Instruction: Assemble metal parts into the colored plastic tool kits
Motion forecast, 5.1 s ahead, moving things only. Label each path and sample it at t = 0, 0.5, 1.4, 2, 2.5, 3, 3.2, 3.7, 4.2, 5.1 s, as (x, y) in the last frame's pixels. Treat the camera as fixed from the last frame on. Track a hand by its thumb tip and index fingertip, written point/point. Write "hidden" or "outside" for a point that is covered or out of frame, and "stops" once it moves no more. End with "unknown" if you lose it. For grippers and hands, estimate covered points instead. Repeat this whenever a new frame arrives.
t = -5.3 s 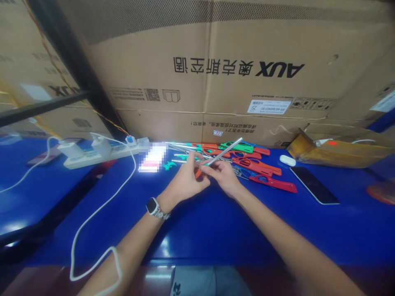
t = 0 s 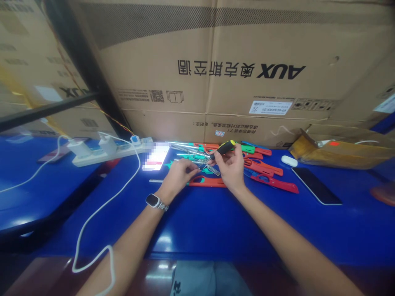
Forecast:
black and yellow screwdriver: (220, 151) (220, 149) (219, 149) (219, 150) (221, 148) (221, 148) (222, 149) (235, 144) (226, 149) (219, 153)
left hand: (200, 171)/(197, 172) (200, 171)/(198, 172) (203, 170)/(199, 172) (202, 170)/(199, 171) (203, 170)/(199, 172) (203, 171)/(199, 172) (205, 171)/(201, 171) (227, 188)/(222, 179) (213, 182)/(208, 176) (215, 172)/(213, 167)
right hand: (214, 152)/(225, 149) (215, 151)/(224, 147) (214, 152)/(223, 147) (212, 154)/(221, 147) (215, 152)/(224, 146) (214, 153)/(223, 147) (214, 153)/(224, 146) (227, 146)/(235, 142) (218, 153)/(225, 146) (211, 157)/(217, 156)

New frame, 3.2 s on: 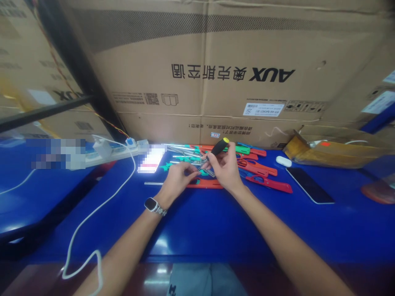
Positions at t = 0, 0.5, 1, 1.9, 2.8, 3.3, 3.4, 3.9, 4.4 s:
orange utility lighter with metal nozzle: (193, 184) (198, 184) (187, 181) stops
black and yellow screwdriver: (215, 150) (229, 145) (220, 150) (213, 155) (213, 152) (214, 155) (216, 155) (210, 150) (208, 152)
left hand: (200, 173)/(197, 173) (223, 189)/(218, 180) (208, 184)/(204, 178) (210, 174)/(208, 169) (213, 171)/(215, 174) (205, 186)/(206, 181) (205, 185)/(205, 180) stops
right hand: (208, 155)/(218, 148) (221, 148)/(229, 143) (212, 155)/(219, 147) (206, 159)/(212, 158) (209, 159)/(208, 155) (202, 161)/(210, 155) (202, 158)/(206, 156) (204, 158)/(201, 157) (202, 159)/(202, 156)

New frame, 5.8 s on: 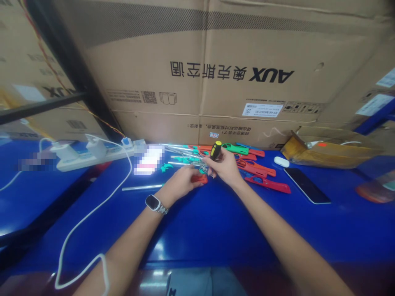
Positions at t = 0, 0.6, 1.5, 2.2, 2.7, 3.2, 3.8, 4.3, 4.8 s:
orange utility lighter with metal nozzle: (183, 183) (183, 182) (183, 183) (183, 182) (183, 182) (182, 183) (191, 152) (203, 144) (201, 145)
black and yellow screwdriver: (214, 154) (212, 154) (210, 152) (209, 151) (211, 154) (214, 180) (213, 187) stops
left hand: (203, 183)/(202, 180) (203, 183)/(203, 180) (203, 183)/(202, 181) (203, 184)/(201, 180) (202, 183)/(201, 180) (193, 185)/(194, 180) (203, 156)/(206, 154) (209, 148)/(211, 144) (205, 148)/(207, 147)
right hand: (201, 159)/(210, 157) (199, 161)/(210, 159) (202, 161)/(204, 159) (204, 159)/(201, 159) (199, 163)/(212, 163) (212, 185)/(223, 188) (207, 167)/(211, 162) (214, 149)/(212, 144) (217, 149)/(212, 144)

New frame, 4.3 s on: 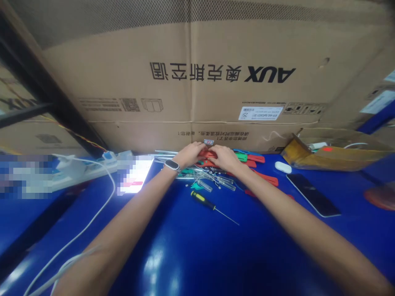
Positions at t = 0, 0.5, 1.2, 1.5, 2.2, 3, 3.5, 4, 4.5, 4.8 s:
green plastic shell half: (239, 157) (239, 157) (239, 157) (239, 157) (239, 157) (239, 157) (239, 157) (241, 158) (241, 156) (253, 155)
green plastic shell half: hidden hidden hidden hidden hidden hidden hidden (236, 154) (237, 153) (248, 151)
metal tube with wired igniter: hidden hidden hidden (176, 164) (186, 153) (182, 149) (191, 167) hidden hidden hidden
left hand: (205, 157)/(207, 152) (199, 159)/(201, 157) (192, 194)/(195, 193) (168, 171)/(177, 169) (180, 151)/(183, 151) (190, 158)/(193, 157) (186, 168)/(192, 165) (226, 160)/(228, 157) (229, 158)/(232, 153) (239, 157)/(242, 150)
right hand: (209, 158)/(208, 152) (213, 159)/(208, 153) (207, 187)/(206, 180) (202, 177)/(202, 174) (205, 161)/(203, 160) (193, 168)/(192, 171) (199, 172)/(197, 167) (246, 170)/(242, 164) (244, 160)/(244, 152) (255, 157)/(258, 148)

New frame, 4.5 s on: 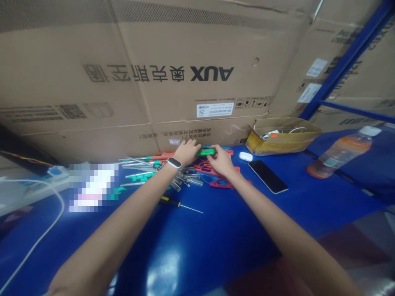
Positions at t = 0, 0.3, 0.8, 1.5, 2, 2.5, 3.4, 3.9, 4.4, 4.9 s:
green plastic shell half: (204, 152) (208, 150) (158, 201) (151, 201) (160, 188) (162, 181) (152, 194) (145, 199) (156, 193) (144, 196)
green plastic shell half: (204, 150) (208, 147) (152, 201) (155, 184) (157, 178) (155, 175) (132, 182) stops
metal tube with wired igniter: hidden hidden hidden hidden hidden hidden hidden (173, 175) (156, 159) (147, 169)
left hand: (196, 156)/(199, 151) (201, 154)/(202, 147) (161, 204)/(159, 191) (145, 213)/(144, 187) (153, 190)/(155, 180) (147, 181)/(151, 162) (146, 201)/(151, 190) (142, 203)/(146, 196) (157, 195)/(158, 187) (143, 172)/(148, 167)
right hand: (209, 156)/(209, 148) (213, 152)/(216, 143) (160, 202)/(164, 192) (161, 180)/(168, 180) (167, 165)/(175, 173) (170, 173)/(176, 181) (170, 183)/(172, 178) (170, 181)/(173, 179) (150, 159)/(159, 159) (154, 175)/(159, 171)

